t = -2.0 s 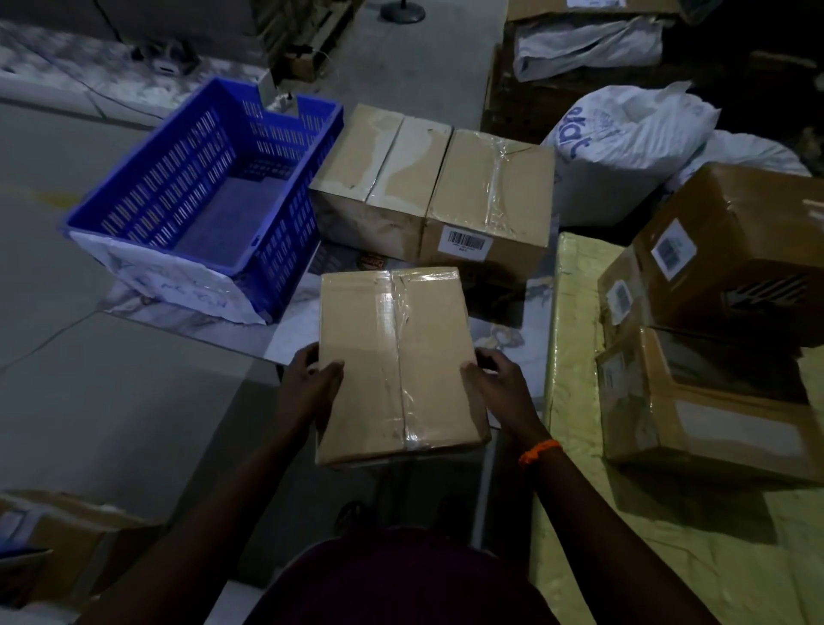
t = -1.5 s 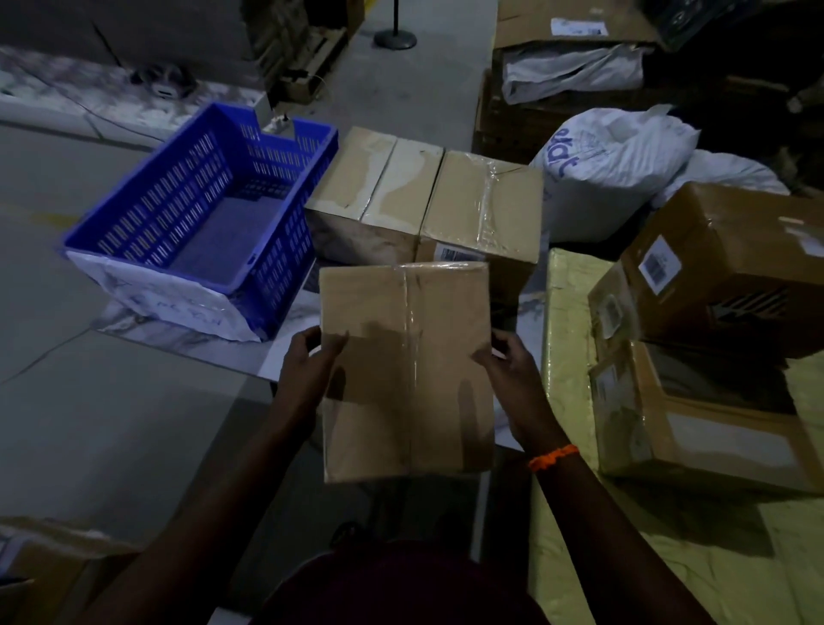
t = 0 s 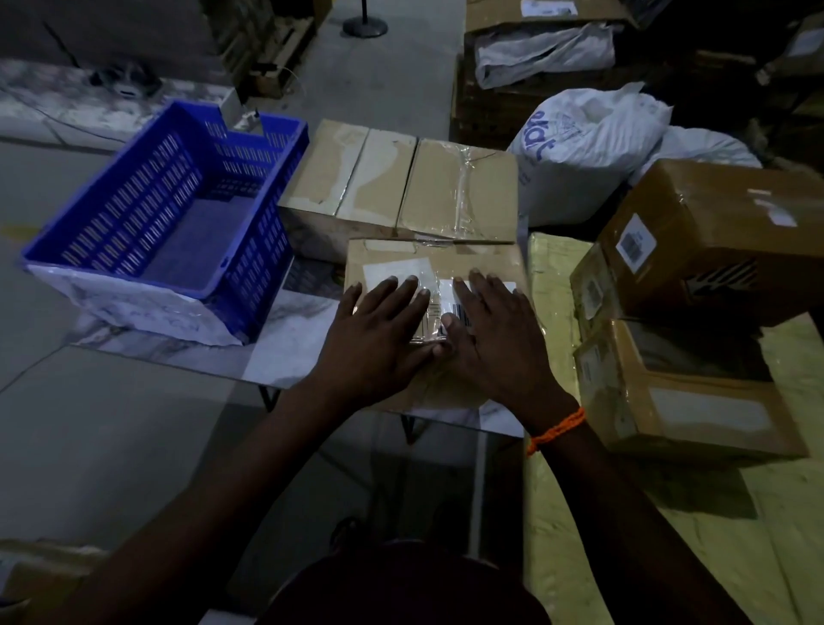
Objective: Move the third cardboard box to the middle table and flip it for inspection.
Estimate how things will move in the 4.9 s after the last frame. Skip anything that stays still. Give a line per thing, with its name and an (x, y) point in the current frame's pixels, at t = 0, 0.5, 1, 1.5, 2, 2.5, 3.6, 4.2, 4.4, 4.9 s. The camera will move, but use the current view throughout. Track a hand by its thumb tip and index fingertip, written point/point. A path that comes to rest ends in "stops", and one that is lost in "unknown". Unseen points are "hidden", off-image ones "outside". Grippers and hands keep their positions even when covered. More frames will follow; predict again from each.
cardboard box with clear tape and barcode label: (434, 316) (434, 316) (434, 316) (430, 323) (391, 369) (383, 312) (353, 150) (355, 156) (353, 155) (342, 137)
left hand: (435, 344)/(421, 293) (414, 380)/(418, 326) (401, 333)/(389, 291) (363, 359)/(341, 302) (302, 401)/(311, 379) (228, 355)/(240, 321) (268, 118)/(264, 106) (272, 134)/(263, 111) (271, 132)/(265, 117) (380, 266)/(382, 251)
right hand: (451, 315)/(461, 283) (468, 360)/(468, 330) (494, 319)/(513, 290) (496, 375)/(519, 331) (438, 454)/(459, 415) (405, 427)/(447, 371) (381, 196)/(403, 148) (383, 197)/(406, 157) (385, 200)/(404, 155) (446, 320)/(462, 290)

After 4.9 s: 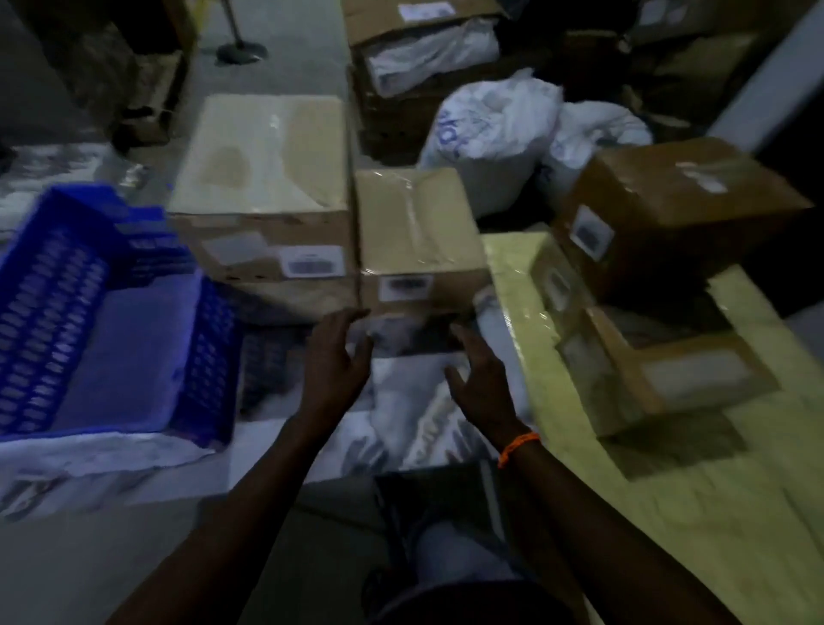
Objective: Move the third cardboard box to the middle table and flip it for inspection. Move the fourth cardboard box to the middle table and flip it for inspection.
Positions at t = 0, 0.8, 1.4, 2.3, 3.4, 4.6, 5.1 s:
cardboard box with brown tape and UN 3481 mark: (659, 363) (678, 377) (706, 391) (444, 413) (388, 415) (420, 367) (418, 368)
left hand: (367, 333)/(363, 315) (641, 430)/(638, 416) (692, 398)/(642, 372) (398, 520)/(393, 482) (329, 436)/(308, 412) (342, 415)/(345, 409) (353, 371)/(353, 349)
right hand: (446, 365)/(454, 329) (684, 452)/(710, 430) (786, 454)/(784, 453) (519, 480)/(539, 420) (441, 382)/(452, 351) (526, 384)/(519, 373) (508, 322)/(491, 319)

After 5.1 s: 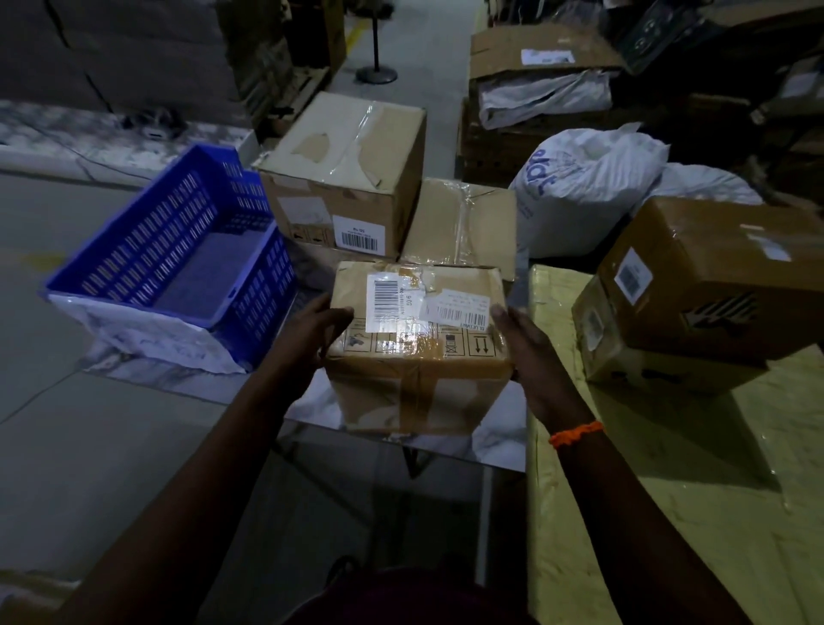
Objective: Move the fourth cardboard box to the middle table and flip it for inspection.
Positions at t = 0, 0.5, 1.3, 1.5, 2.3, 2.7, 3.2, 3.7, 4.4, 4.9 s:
cardboard box with brown tape and UN 3481 mark: (418, 345) (400, 358) (402, 398) (405, 398) (405, 405) (420, 346) (427, 361) (449, 355) (364, 350) (407, 366)
left hand: (350, 311)/(356, 295) (344, 374)/(316, 315) (295, 431)/(331, 429) (305, 416)/(330, 419) (329, 330)/(338, 333) (316, 326)/(325, 325) (336, 373)/(338, 365) (369, 358)/(367, 343) (331, 342)/(305, 313) (294, 388)/(305, 358)
right hand: (491, 308)/(483, 309) (472, 395)/(487, 344) (500, 436)/(479, 423) (498, 411)/(483, 412) (469, 346)/(467, 338) (533, 348)/(509, 343) (519, 404)/(511, 392) (559, 369)/(538, 358) (472, 369)/(502, 362) (497, 373)/(504, 353)

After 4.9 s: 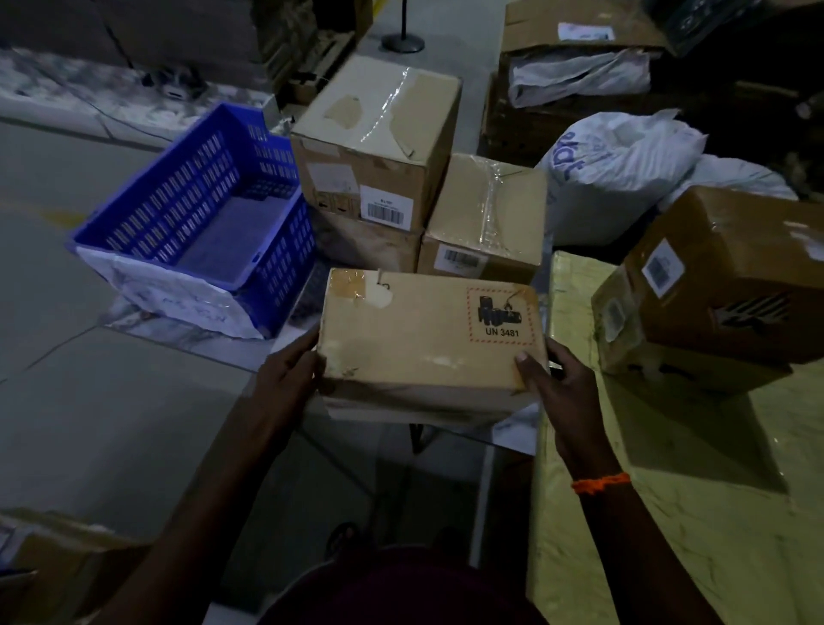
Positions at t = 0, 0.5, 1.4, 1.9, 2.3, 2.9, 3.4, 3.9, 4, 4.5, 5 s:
cardboard box with brown tape and UN 3481 mark: (431, 343) (444, 356) (436, 375) (435, 381) (448, 335) (454, 353) (452, 350) (452, 350) (452, 350) (452, 350) (452, 358)
left hand: (319, 356)/(330, 327) (352, 345)/(359, 314) (337, 381)/(341, 381) (365, 344)/(367, 343) (334, 313)/(345, 315) (363, 347)/(346, 340) (445, 350)/(446, 321) (420, 345)/(411, 306) (409, 349)/(403, 309) (413, 346)/(401, 299) (354, 294)/(357, 301)
right hand: (521, 356)/(529, 337) (531, 345)/(543, 329) (539, 399)/(529, 402) (513, 356)/(510, 351) (568, 348)/(550, 344) (580, 378)/(568, 378) (457, 347)/(463, 315) (481, 351)/(498, 313) (483, 354)/(502, 315) (486, 351)/(511, 311) (569, 318)/(561, 324)

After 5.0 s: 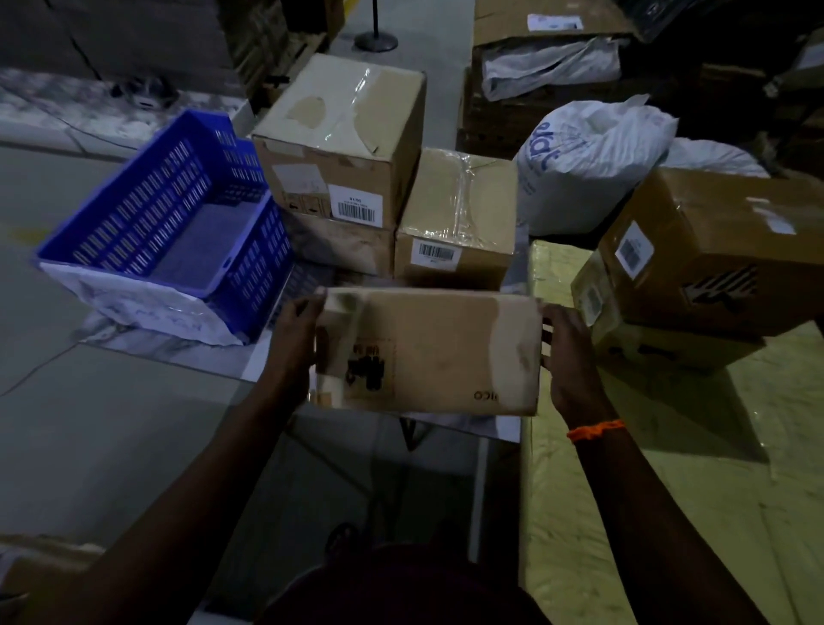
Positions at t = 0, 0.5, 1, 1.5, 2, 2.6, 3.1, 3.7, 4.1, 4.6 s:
cardboard box with brown tape and UN 3481 mark: (426, 350) (432, 365) (430, 361) (430, 361) (430, 361) (432, 362) (440, 320) (434, 334) stops
left hand: (322, 292)/(328, 299) (351, 395)/(338, 375) (403, 364)/(392, 324) (418, 355)/(404, 318) (402, 412)/(397, 375) (380, 338)/(358, 321) (334, 279)/(345, 289) (354, 331)/(330, 305) (423, 339)/(423, 312) (401, 329)/(389, 293)
right hand: (537, 303)/(532, 310) (502, 396)/(519, 380) (445, 352)/(470, 316) (446, 348)/(461, 314) (451, 416)/(461, 379) (488, 330)/(511, 334) (552, 292)/(536, 306) (528, 347)/(543, 335) (437, 335)/(439, 307) (470, 328)/(486, 294)

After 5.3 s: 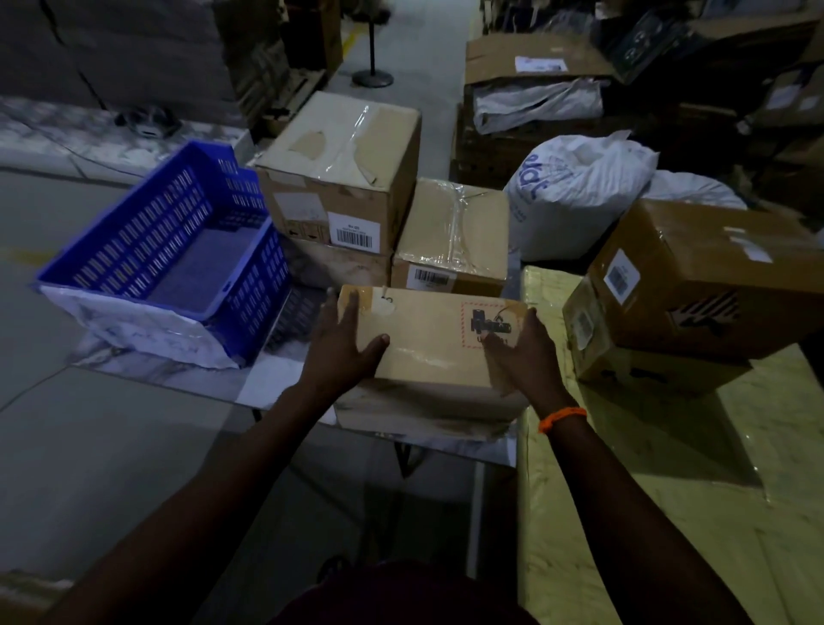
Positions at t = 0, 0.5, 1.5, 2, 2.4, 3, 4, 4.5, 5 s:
cardboard box with brown tape and UN 3481 mark: (431, 361) (424, 369) (426, 390) (426, 390) (426, 390) (428, 390) (425, 362) stops
left hand: (389, 337)/(359, 298) (319, 309)/(327, 317) (406, 387)/(395, 346) (414, 384)/(404, 347) (392, 445)/(389, 404) (381, 376)/(354, 339) (337, 361)/(331, 356) (388, 358)/(382, 324) (419, 356)/(416, 327)
right hand: (484, 336)/(517, 318) (530, 334)/(520, 344) (435, 384)/(456, 347) (427, 375)/(446, 340) (447, 442)/(457, 405) (488, 369)/(500, 358) (528, 373)/(519, 380) (466, 359)/(483, 333) (432, 350)/(439, 319)

